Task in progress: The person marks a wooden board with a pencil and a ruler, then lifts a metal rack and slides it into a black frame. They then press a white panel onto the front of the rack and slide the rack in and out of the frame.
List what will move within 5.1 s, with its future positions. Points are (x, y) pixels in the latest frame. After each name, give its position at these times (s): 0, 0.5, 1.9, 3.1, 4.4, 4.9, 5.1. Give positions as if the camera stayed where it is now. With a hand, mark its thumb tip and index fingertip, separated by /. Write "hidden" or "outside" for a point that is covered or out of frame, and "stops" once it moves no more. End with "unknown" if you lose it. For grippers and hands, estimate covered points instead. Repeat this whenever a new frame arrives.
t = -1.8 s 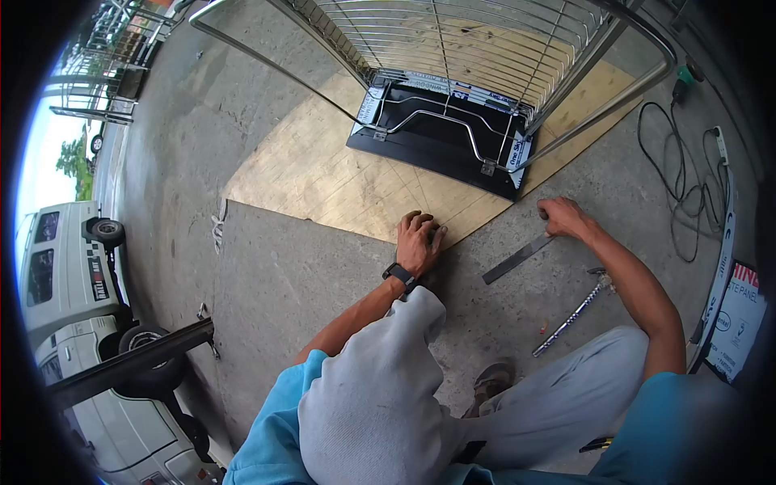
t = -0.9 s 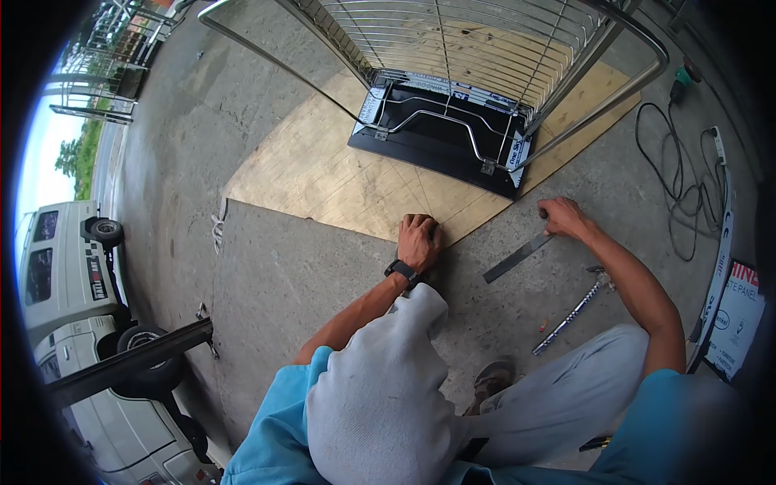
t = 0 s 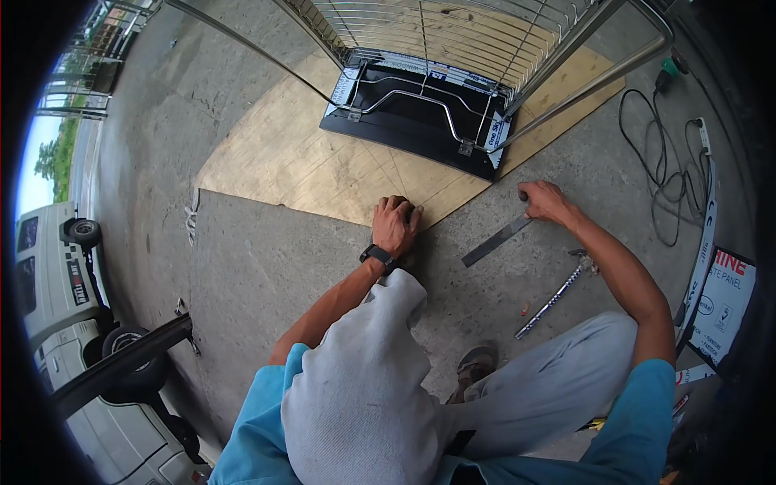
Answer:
metal wire rack with black front panel: (422, 61) (422, 61) (423, 49) (472, 33) hidden hidden hidden
left hand: (420, 210)/(412, 209) (427, 172)/(419, 154) (433, 114)/(423, 89) (287, 47)/(296, 70) unknown
right hand: (530, 212)/(528, 198) (517, 155)/(524, 152) (492, 119)/(508, 110) (533, 108)/(507, 120) unknown

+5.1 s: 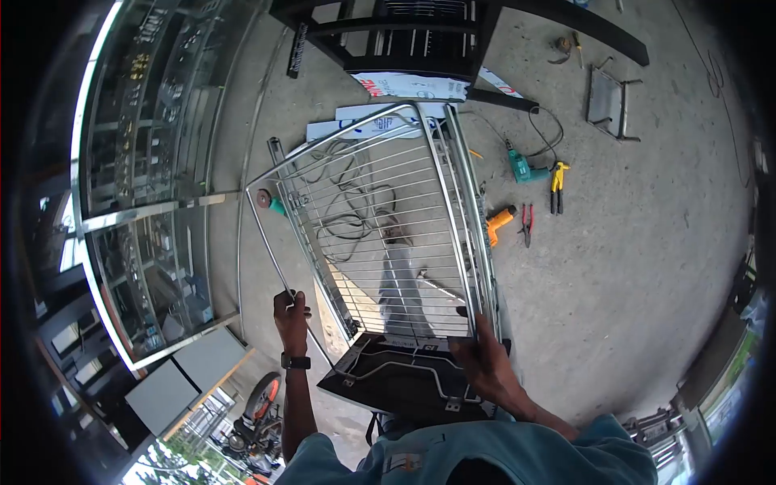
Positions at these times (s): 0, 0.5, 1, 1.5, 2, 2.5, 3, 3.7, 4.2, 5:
metal wire rack with black front panel: (378, 249) (351, 169) (387, 169) (402, 137) (388, 137) (386, 133) (394, 129) (410, 139) (436, 120) (434, 119)
left hand: (298, 294)/(295, 293) (261, 208)/(263, 202) (307, 191)/(309, 187) (324, 135)/(329, 143) (320, 136)/(327, 144) (327, 138)/(333, 147) (333, 127)/(336, 145) (329, 107)/(317, 115) (432, 48)/(427, 44) (473, 69)/(473, 75)
right hand: (457, 349)/(471, 310) (407, 259)/(414, 276) (460, 204)/(456, 222) (483, 163)/(473, 173) (477, 161)/(466, 169) (470, 151)/(466, 171) (472, 151)/(462, 174) (460, 152)/(446, 170) (460, 151)/(445, 168) (452, 161)/(440, 179)

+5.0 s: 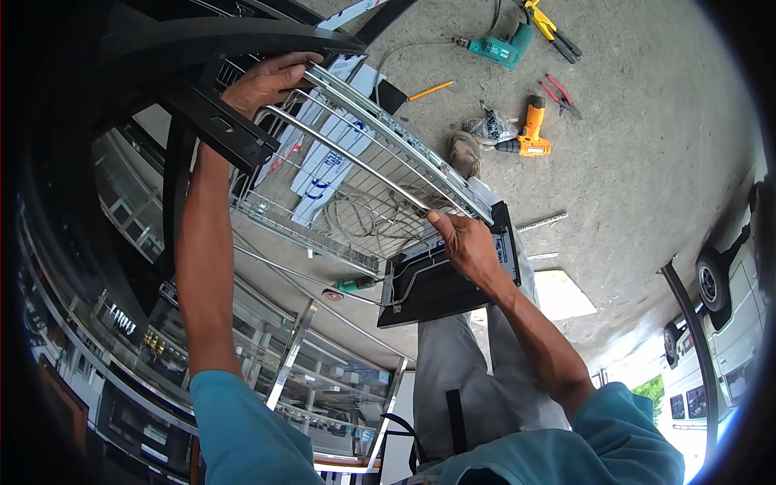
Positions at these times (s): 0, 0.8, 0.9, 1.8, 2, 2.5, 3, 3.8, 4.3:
metal wire rack with black front panel: (354, 200) (362, 202) (358, 205) (364, 217) (372, 219) (348, 245) (356, 234) (341, 241) (337, 260)
left hand: (305, 71)/(319, 65) (266, 53)/(276, 51) (251, 47)/(261, 46) (432, 161)/(403, 141) (417, 145)/(382, 124) (381, 100)/(355, 46) (385, 139)/(369, 72) (264, 286)/(265, 281) (264, 269)/(289, 249)
right hand: (432, 218)/(443, 237) (436, 233)/(445, 251) (436, 234)/(448, 255) (434, 239)/(445, 260) (436, 241)/(446, 262) (434, 239)/(452, 266) (432, 256)/(448, 275) (446, 249)/(449, 256) (453, 234)/(464, 252)

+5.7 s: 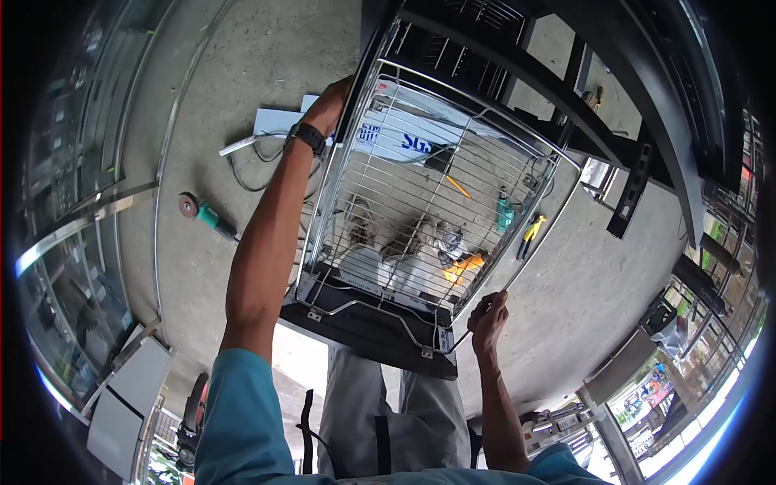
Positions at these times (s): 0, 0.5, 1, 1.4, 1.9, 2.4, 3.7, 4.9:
metal wire rack with black front panel: (427, 212) (429, 214) (428, 214) (423, 214) (422, 212) (435, 216) (445, 214) (436, 210)
left hand: (367, 71)/(372, 84) (349, 92)/(358, 96) (355, 108)/(360, 104) (356, 102)/(361, 98) (353, 100)/(361, 102) (354, 101)/(358, 96) (368, 101)/(364, 109) (353, 107)/(353, 115)

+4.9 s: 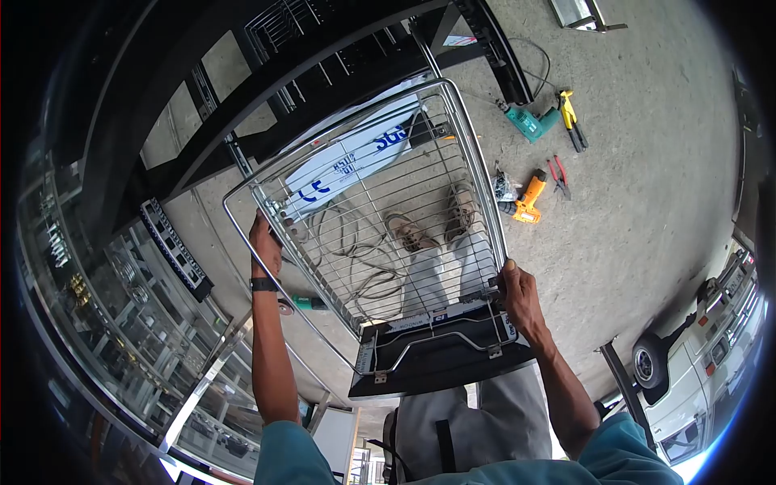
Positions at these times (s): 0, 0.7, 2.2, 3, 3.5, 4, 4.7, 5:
left hand: (261, 210)/(275, 206) (262, 211)/(276, 207) (252, 217)/(278, 219) (253, 219)/(282, 222) (252, 213)/(287, 222) (256, 206)/(285, 214) stops
right hand: (509, 261)/(505, 289) (513, 258)/(509, 288) (464, 194)/(479, 194) (463, 182)/(475, 161) (459, 174)/(473, 154) (460, 173)/(474, 156) (462, 172)/(474, 154) (465, 178)/(476, 156)

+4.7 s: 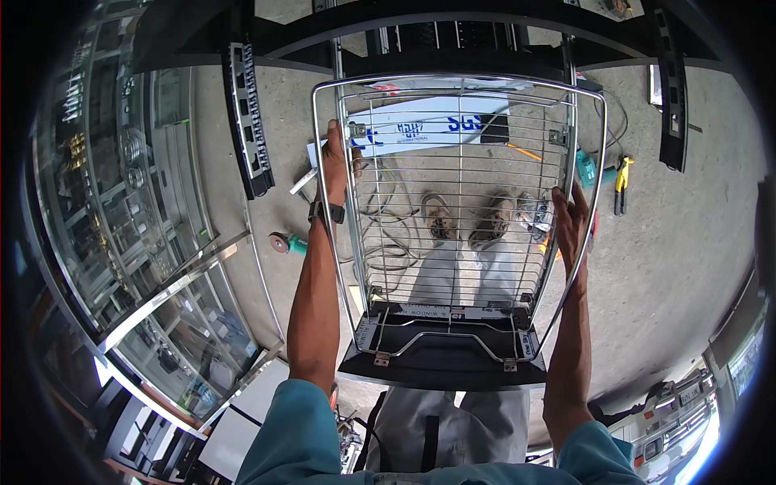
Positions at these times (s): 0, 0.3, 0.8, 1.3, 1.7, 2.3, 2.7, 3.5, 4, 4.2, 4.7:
metal wire rack with black front panel: (456, 218) (464, 205) (467, 206) (460, 212) (462, 209) (458, 210) (462, 210) (458, 209) (473, 206) (467, 205) (461, 202)
left hand: (332, 123)/(358, 151) (332, 123)/(355, 149) (332, 121)/(358, 154) (332, 119)/(355, 135) (329, 116)/(358, 147) (324, 124)/(349, 146) (329, 124)/(352, 147) (323, 125)/(349, 149) (324, 126)/(350, 141) (325, 129)/(350, 145) (320, 139)/(336, 139)
right hand: (556, 191)/(565, 179) (555, 197)/(566, 182) (562, 198)/(560, 200) (560, 198)/(566, 188) (560, 198)/(566, 181) (561, 194)/(563, 188) (561, 194)/(563, 202) (551, 193)/(565, 178) (588, 178)/(568, 164) (574, 182)/(552, 176) (577, 179)/(552, 179)

